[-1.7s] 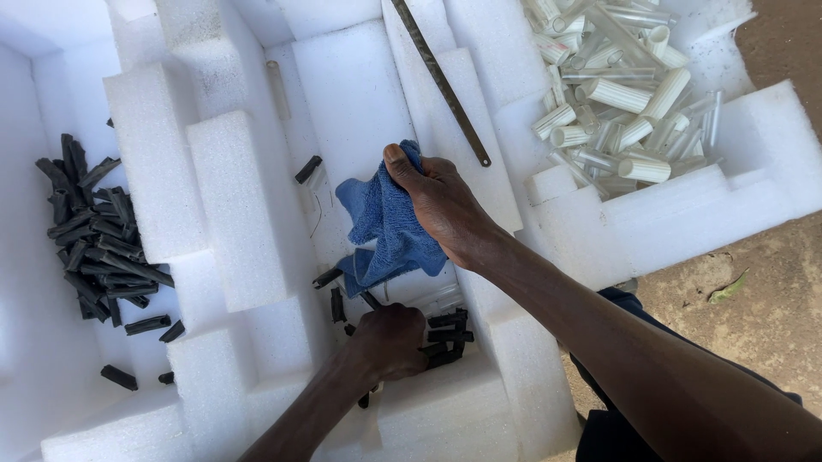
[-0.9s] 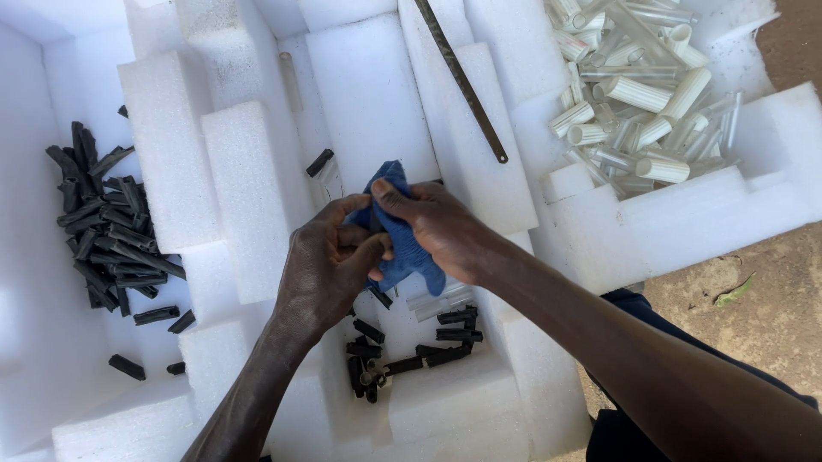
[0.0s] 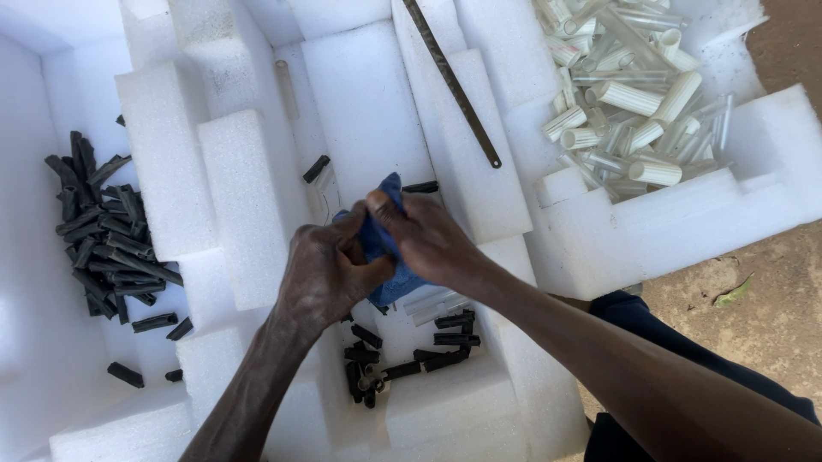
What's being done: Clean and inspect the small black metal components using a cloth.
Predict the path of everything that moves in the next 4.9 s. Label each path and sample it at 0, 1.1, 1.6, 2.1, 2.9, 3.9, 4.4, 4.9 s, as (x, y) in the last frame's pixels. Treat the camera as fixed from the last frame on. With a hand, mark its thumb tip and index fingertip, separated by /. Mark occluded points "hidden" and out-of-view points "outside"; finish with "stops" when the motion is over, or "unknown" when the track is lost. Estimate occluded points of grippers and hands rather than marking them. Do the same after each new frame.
blue cloth: (388, 246) (391, 257) (397, 266) (384, 245) (394, 256) (397, 264) (397, 270) (394, 263)
small black metal piece: hidden (360, 210) (366, 211) hidden hidden (361, 205) (384, 239) (372, 229)
left hand: (395, 262)/(373, 212) (374, 256)/(358, 207) (392, 238)/(364, 193) (385, 242)/(370, 200) (392, 256)/(385, 202) (385, 251)/(370, 201) (399, 266)/(387, 208) (392, 271)/(384, 209)
right hand: (363, 189)/(380, 239) (359, 212)/(383, 254) (369, 192)/(365, 226) (364, 212)/(379, 250) (370, 196)/(388, 242) (360, 193)/(374, 239) (371, 184)/(381, 228) (369, 199)/(377, 240)

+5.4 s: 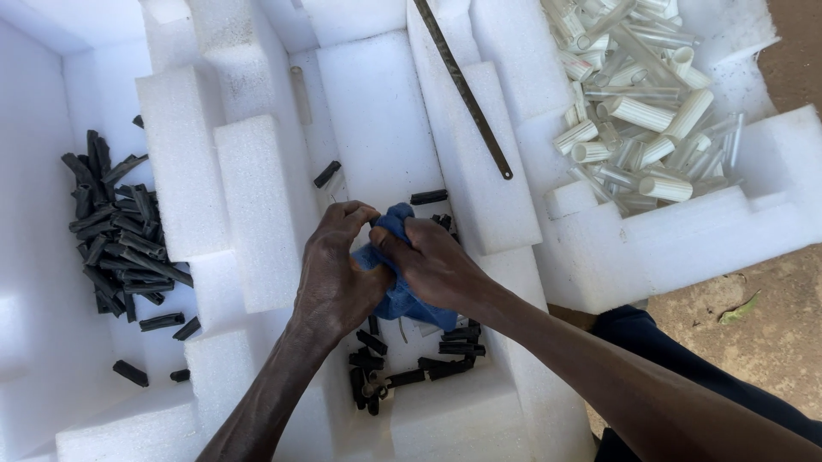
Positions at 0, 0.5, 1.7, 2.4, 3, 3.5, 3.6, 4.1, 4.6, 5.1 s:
blue cloth: (402, 272) (399, 267) (405, 233) (406, 228) (406, 226) (414, 216) (411, 223) (408, 252) (394, 259) (400, 264)
small black metal piece: (371, 218) (360, 208) (126, 169) hidden hidden hidden hidden hidden hidden hidden
small black metal piece: (452, 368) (452, 368) (452, 368) hidden hidden (393, 280) (369, 249) (387, 245) (378, 227) (370, 212)
left hand: (383, 262)/(383, 216) (374, 244)/(357, 186) (72, 150)/(133, 173) (449, 371)/(434, 359) (452, 370)/(440, 375) (379, 289)/(400, 262) (356, 263)/(372, 219) (419, 271)/(390, 200) (385, 265)/(367, 211) (392, 260)/(368, 205)
right hand: (372, 221)/(393, 265) (363, 203)/(371, 234) (406, 166)/(431, 204) (412, 153)/(438, 192) (412, 154)/(437, 194) (418, 144)/(425, 186) (421, 136)/(426, 180) (373, 200)/(374, 226) (365, 217)/(389, 260) (372, 209)/(397, 253)

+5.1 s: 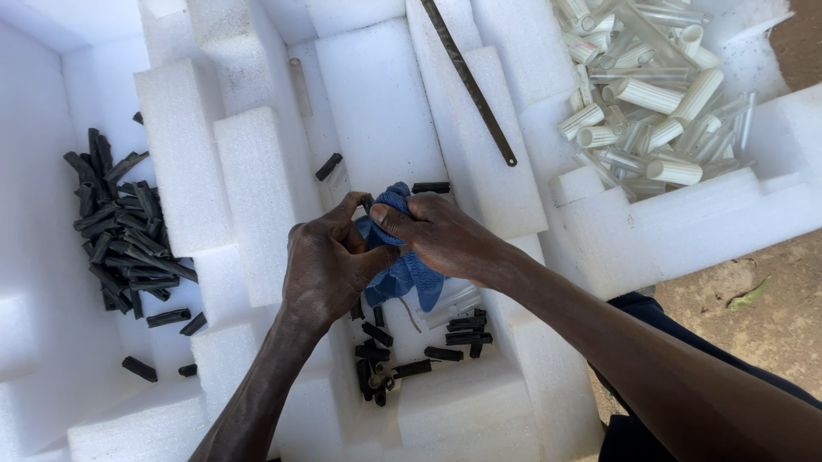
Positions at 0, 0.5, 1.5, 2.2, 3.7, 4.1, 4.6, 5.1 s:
blue cloth: (401, 257) (402, 257) (405, 257) (410, 253) (414, 255) (398, 250) (414, 236) (410, 225)
left hand: (393, 252)/(368, 198) (403, 238)/(361, 179) (402, 240)/(368, 184) (404, 243)/(374, 186) (405, 246)/(373, 189) (392, 242)/(363, 197) (244, 165)/(254, 163) (302, 227)/(319, 223)
right hand: (371, 202)/(398, 246) (376, 177)/(380, 221) (371, 193)/(383, 232) (377, 201)/(406, 241) (370, 199)/(398, 240) (373, 215)/(406, 247) (405, 169)/(417, 209) (416, 149)/(426, 184)

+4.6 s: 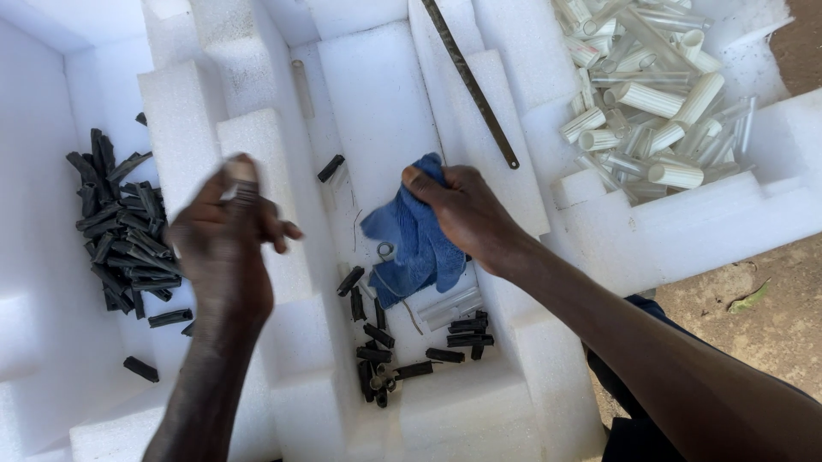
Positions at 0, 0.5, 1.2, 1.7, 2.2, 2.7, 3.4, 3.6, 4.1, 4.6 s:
blue cloth: (415, 237) (411, 226) (410, 230) (418, 223) (413, 248) (415, 252) (407, 246) (413, 243) (399, 246) (402, 248)
small black metal piece: (446, 355) (446, 355) (399, 276) (362, 214) (380, 217) (398, 221) (396, 205) (392, 211) (380, 200) (370, 190)
left hand: (246, 165)/(256, 163) (303, 228)/(320, 223) (422, 359)/(431, 354) (357, 220)/(367, 197) (411, 246)/(382, 191) (413, 239)/(390, 192) (410, 229)/(394, 174) (412, 238)/(385, 178) (409, 242)/(386, 191) (391, 231)/(369, 175)
right hand: (406, 170)/(418, 210) (418, 150)/(427, 185) (408, 158)/(420, 191) (429, 135)/(425, 169) (366, 197)/(376, 245) (372, 170)/(389, 226) (392, 164)/(390, 207) (372, 163)/(391, 218) (372, 192)/(378, 225) (360, 187)/(379, 240)

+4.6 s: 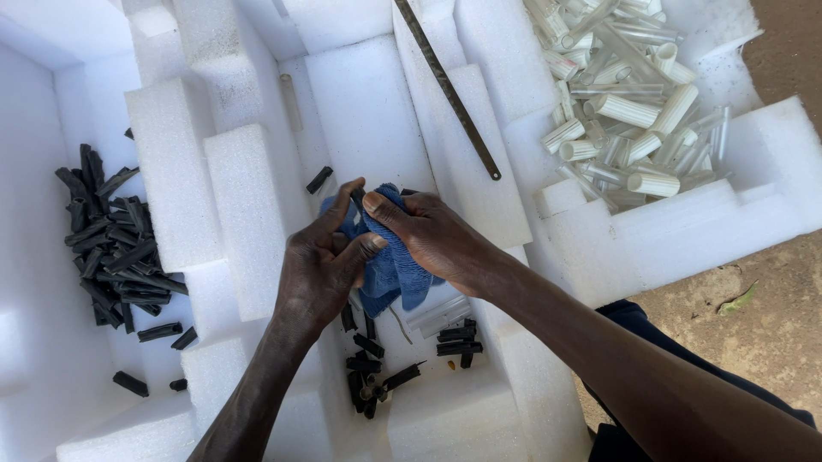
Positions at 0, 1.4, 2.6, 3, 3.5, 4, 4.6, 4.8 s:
blue cloth: (392, 259) (396, 227) (400, 218) (408, 214) (391, 245) (394, 246) (394, 254) (393, 258)
small black metal piece: (360, 203) (103, 186) hidden hidden hidden hidden hidden hidden
small black metal piece: (342, 291) (342, 291) hidden (376, 261) (359, 218) (369, 224) (381, 232) (383, 232)
left hand: (382, 241)/(360, 186) (46, 201)/(155, 174) (357, 293)/(355, 294) (357, 258)/(373, 266) (354, 225)/(362, 212) (394, 247)/(367, 195) (407, 251)/(380, 205) (391, 245)/(359, 198)
right hand: (350, 200)/(370, 252) (401, 155)/(402, 191) (406, 136)/(416, 180) (421, 120)/(426, 168) (368, 181)/(378, 228) (358, 200)/(369, 245) (377, 180)/(379, 225) (347, 200)/(355, 245)

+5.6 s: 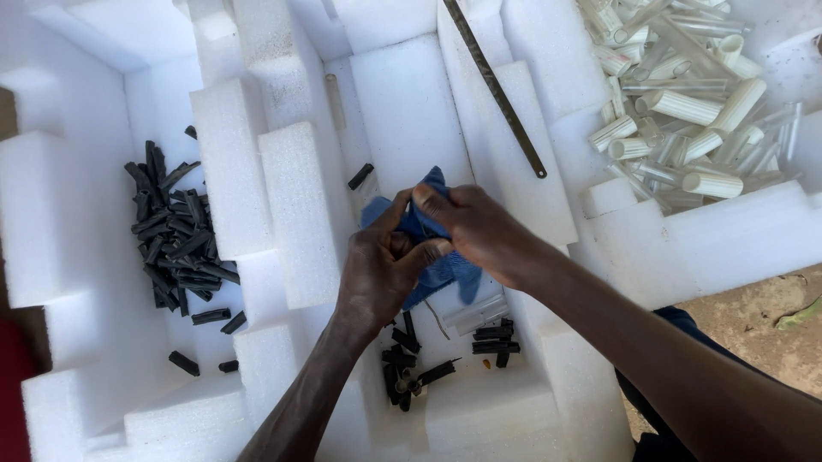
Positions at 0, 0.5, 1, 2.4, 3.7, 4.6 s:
blue cloth: (433, 246) (432, 259) (429, 248) (434, 250) (426, 233) (415, 246)
small black metal piece: (430, 226) (393, 202) (398, 191) hidden hidden hidden
left hand: (446, 245)/(413, 195) (416, 227)/(390, 193) (419, 229)/(392, 188) (437, 251)/(404, 203) (177, 179)/(192, 180) (432, 327)/(432, 316)
right hand: (416, 191)/(421, 248) (405, 185)/(415, 231) (398, 189)/(410, 226) (402, 194)/(422, 237) (420, 164)/(445, 204) (396, 204)/(442, 226)

